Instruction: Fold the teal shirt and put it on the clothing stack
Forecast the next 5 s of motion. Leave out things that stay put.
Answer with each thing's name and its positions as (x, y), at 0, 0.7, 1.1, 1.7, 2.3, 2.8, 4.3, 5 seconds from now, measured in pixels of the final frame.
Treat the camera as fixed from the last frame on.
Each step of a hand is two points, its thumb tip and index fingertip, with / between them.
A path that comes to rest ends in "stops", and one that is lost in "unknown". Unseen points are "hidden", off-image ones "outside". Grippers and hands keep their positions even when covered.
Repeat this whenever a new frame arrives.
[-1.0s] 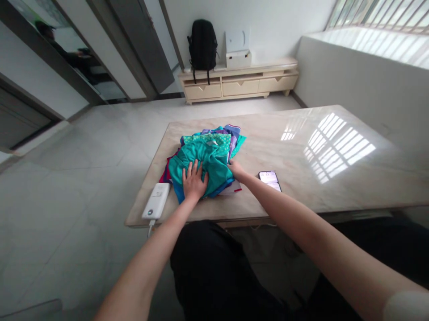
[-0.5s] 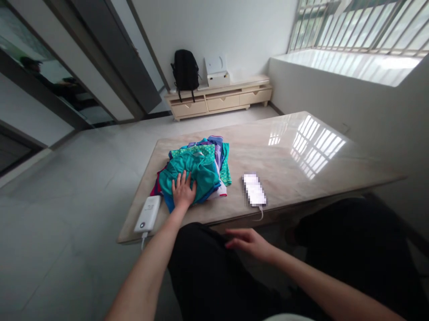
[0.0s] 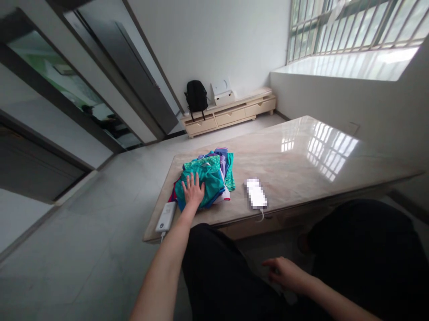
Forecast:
teal shirt: (200, 177) (201, 180) (199, 180) (199, 183) (198, 182) (197, 181) (197, 184) (196, 186)
left hand: (203, 181)/(197, 172) (204, 188)/(203, 187) (205, 189)/(201, 184) (203, 188)/(202, 188) (206, 188)/(204, 186) (202, 186)/(200, 185) (198, 187)/(195, 185) (196, 186)/(194, 189)
right hand: (274, 275)/(262, 266) (276, 277)/(263, 269) (276, 279)/(263, 270) (265, 195)/(259, 190) (265, 190)/(258, 186) (265, 191)/(258, 186) (266, 185)/(262, 187) (266, 186)/(261, 187)

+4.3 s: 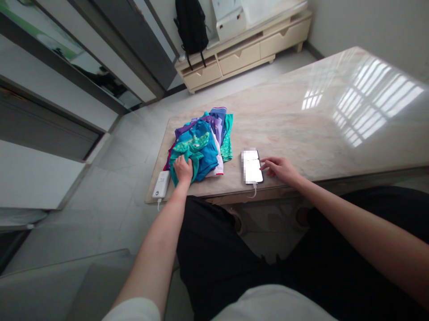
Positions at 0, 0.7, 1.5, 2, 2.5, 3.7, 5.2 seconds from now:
teal shirt: (188, 155) (187, 157) (187, 158) (187, 158) (186, 160) (184, 163) (184, 163)
clear plastic water bottle: hidden hidden hidden hidden hidden (302, 154) (286, 153)
green bottle cap: hidden hidden hidden hidden hidden (316, 124) (297, 131)
left hand: (189, 159)/(186, 156) (186, 158)/(185, 160) (186, 159)/(184, 159) (186, 159)/(184, 159) (186, 159)/(184, 159) (249, 167)/(245, 144) (249, 167)/(246, 149)
right hand: (264, 161)/(259, 162) (264, 162)/(259, 162) (259, 170)/(253, 170) unknown

